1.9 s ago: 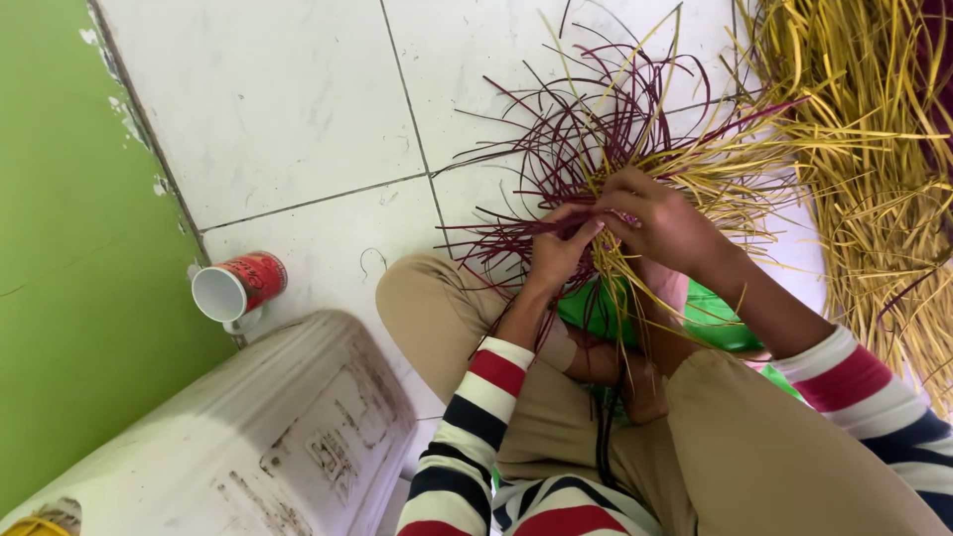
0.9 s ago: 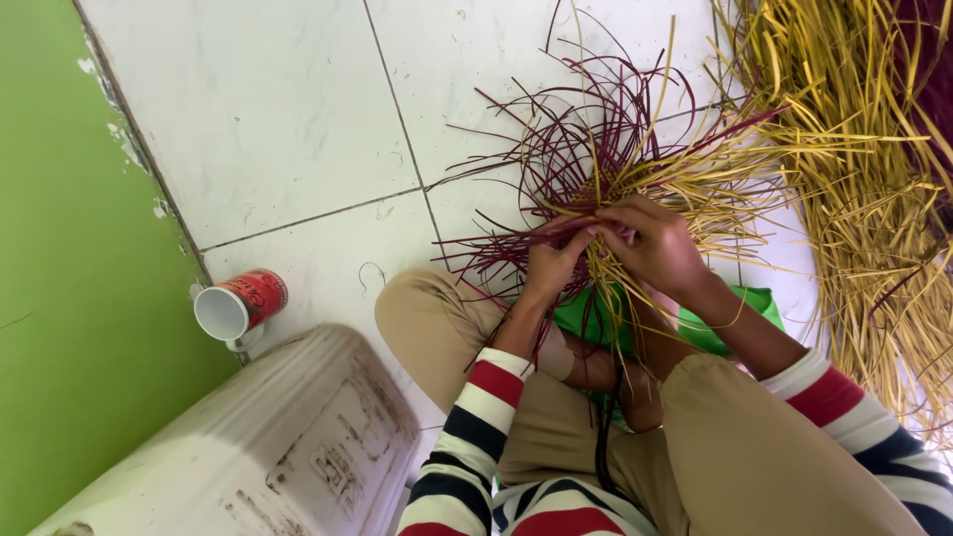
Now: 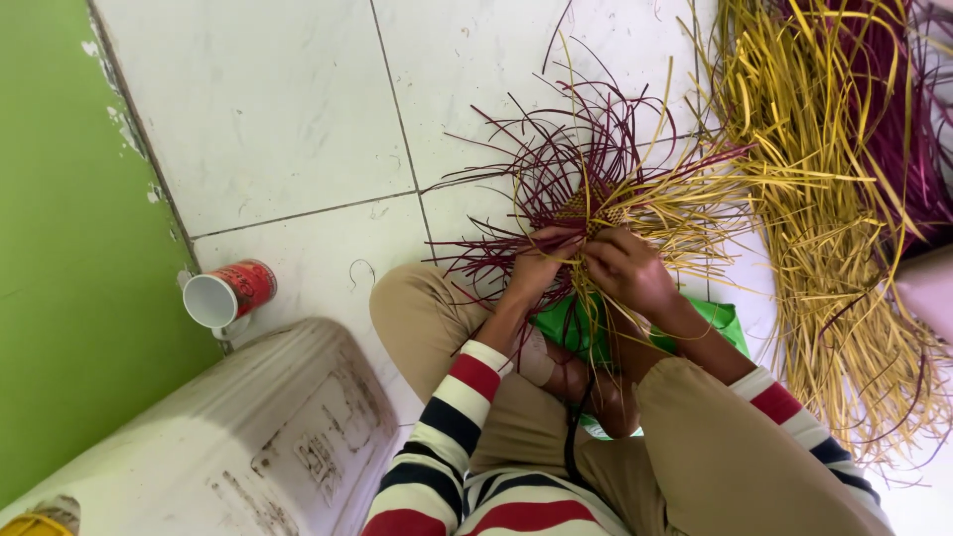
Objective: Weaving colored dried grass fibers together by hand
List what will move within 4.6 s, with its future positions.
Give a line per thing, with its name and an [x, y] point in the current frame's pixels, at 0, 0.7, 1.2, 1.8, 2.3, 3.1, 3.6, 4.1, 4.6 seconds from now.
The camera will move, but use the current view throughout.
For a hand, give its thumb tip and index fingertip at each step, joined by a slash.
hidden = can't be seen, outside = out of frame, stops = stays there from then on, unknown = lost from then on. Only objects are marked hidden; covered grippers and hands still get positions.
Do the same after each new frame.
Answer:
left hand: [586, 239]/[584, 230] [588, 231]/[581, 223] [587, 228]/[584, 221] [591, 224]/[587, 222] [598, 224]/[590, 225] [488, 183]/[475, 168] [602, 225]/[598, 205] [582, 218]/[587, 204] [589, 245]/[574, 242]
right hand: [584, 257]/[584, 250] [586, 239]/[579, 234] [595, 221]/[585, 215] [590, 255]/[588, 251] [588, 250]/[586, 244] [611, 219]/[603, 198] [610, 238]/[611, 230] [606, 243]/[603, 236] [607, 242]/[601, 234]

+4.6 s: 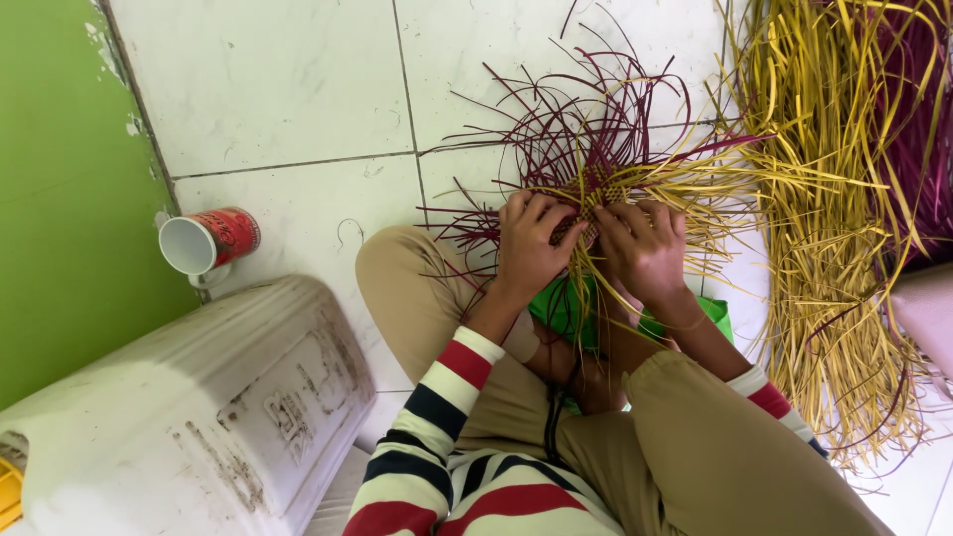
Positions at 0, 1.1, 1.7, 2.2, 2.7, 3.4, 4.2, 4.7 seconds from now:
right hand: [604, 221]/[599, 212] [605, 236]/[599, 226] [614, 215]/[624, 208] [613, 213]/[623, 205] [612, 211]/[623, 207] [604, 207]/[617, 204] [606, 200]/[621, 202] [609, 197]/[624, 200]

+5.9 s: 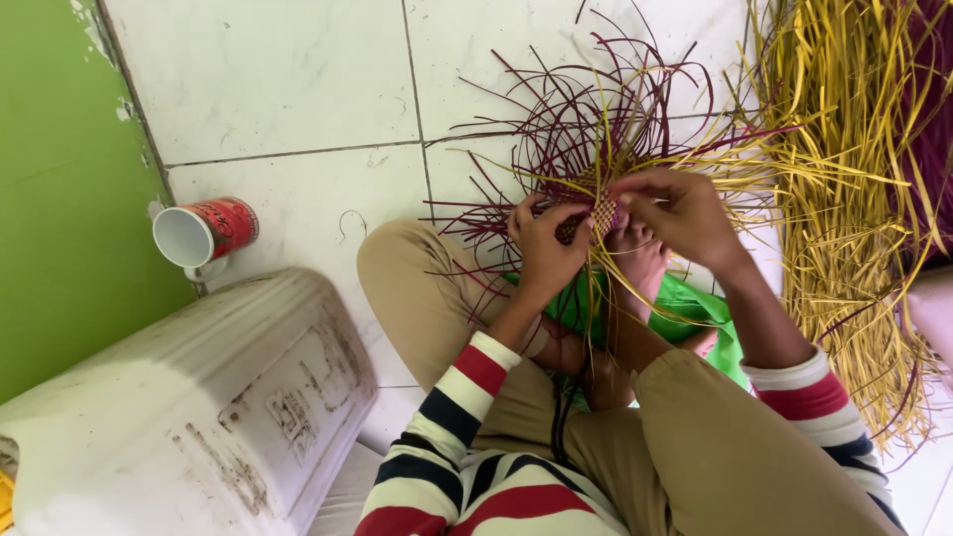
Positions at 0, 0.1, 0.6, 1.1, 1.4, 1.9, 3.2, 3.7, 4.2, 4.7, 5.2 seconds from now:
left hand: [588, 221]/[583, 209] [591, 221]/[588, 208] [551, 219]/[558, 212] [599, 218]/[584, 206] [595, 216]/[580, 208] [596, 223]/[587, 209] [593, 209]/[589, 203] [601, 209]/[587, 204] [608, 209]/[596, 196] [607, 207]/[592, 196] [609, 201]/[596, 190]
right hand: [628, 202]/[612, 186] [618, 206]/[607, 196] [602, 236]/[604, 228] [591, 265]/[584, 263] [587, 276]/[578, 269] [611, 252]/[602, 244] [602, 364]/[594, 364] [616, 215]/[626, 189] [612, 148]/[604, 169] [603, 199]/[594, 185] [619, 193]/[608, 185]

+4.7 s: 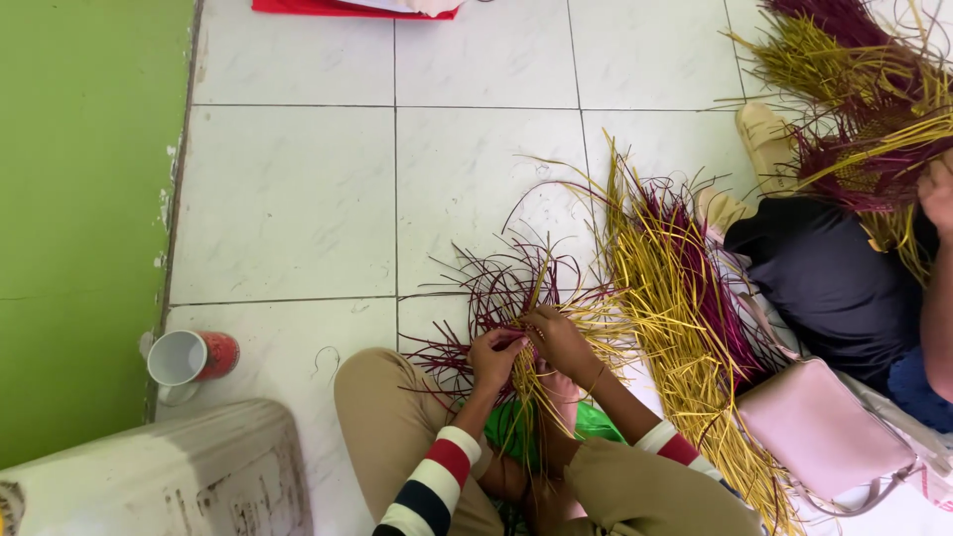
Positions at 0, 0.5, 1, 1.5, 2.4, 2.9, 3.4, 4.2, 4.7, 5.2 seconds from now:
right hand: [528, 333]/[521, 323] [538, 329]/[530, 323] [533, 329]/[527, 324] [531, 324]/[526, 317] [525, 334]/[523, 329] [525, 353]/[529, 339] [597, 309]/[566, 342] [515, 391]/[519, 380] [528, 338]/[522, 329] [516, 327]/[511, 320]

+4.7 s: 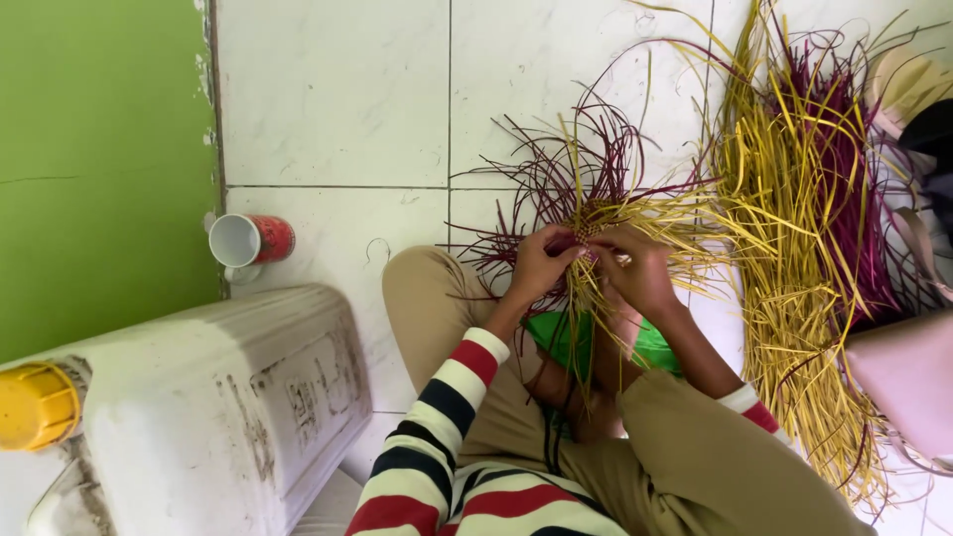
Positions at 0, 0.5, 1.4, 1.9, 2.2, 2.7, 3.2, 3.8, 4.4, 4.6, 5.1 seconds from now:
purple and yellow grass weaving: [585, 234] [577, 221] [592, 220] [595, 218] [589, 218] [594, 219] [587, 218] [589, 216] stops
left hand: [585, 249]/[576, 232] [576, 244]/[571, 229] [585, 232]/[588, 221] [581, 232]/[586, 221] [573, 235]/[585, 221] [587, 232]/[586, 223] [589, 234]/[587, 223] [582, 230]/[587, 221] [589, 226]/[586, 217] stops
right hand: [593, 248]/[587, 238] [580, 234]/[575, 225] [606, 216]/[603, 200] [591, 238]/[588, 222] [592, 229]/[589, 227] [600, 220]/[600, 207] [592, 234]/[582, 227] [594, 232]/[588, 223] [593, 244]/[589, 235] [654, 213]/[651, 184] [602, 224]/[600, 215]

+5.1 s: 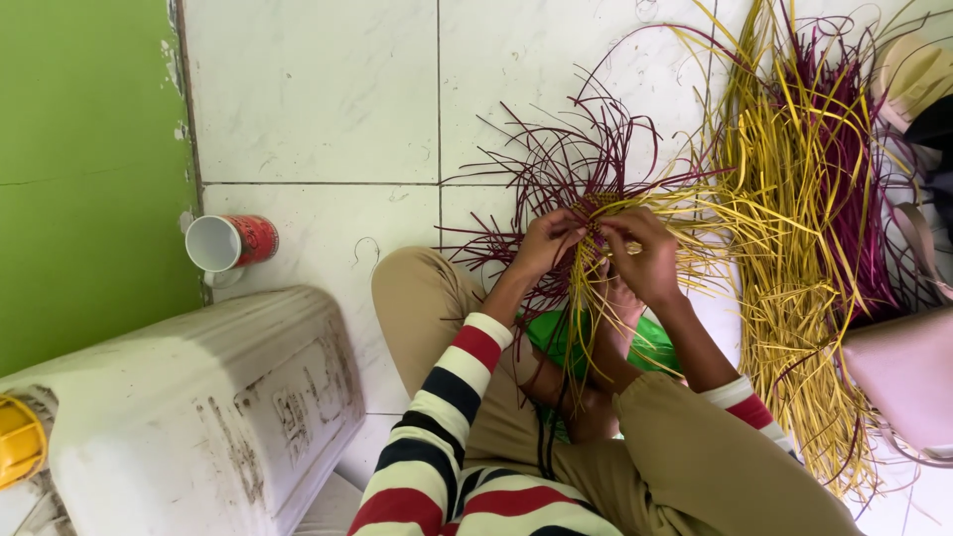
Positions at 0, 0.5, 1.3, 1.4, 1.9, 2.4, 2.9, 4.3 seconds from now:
right hand: [602, 226]/[601, 217] [595, 224]/[590, 216] [599, 224]/[591, 212] [598, 229]/[594, 220] [599, 219]/[596, 214] [599, 228]/[596, 221] [598, 232]/[604, 224] [588, 202]/[596, 202]

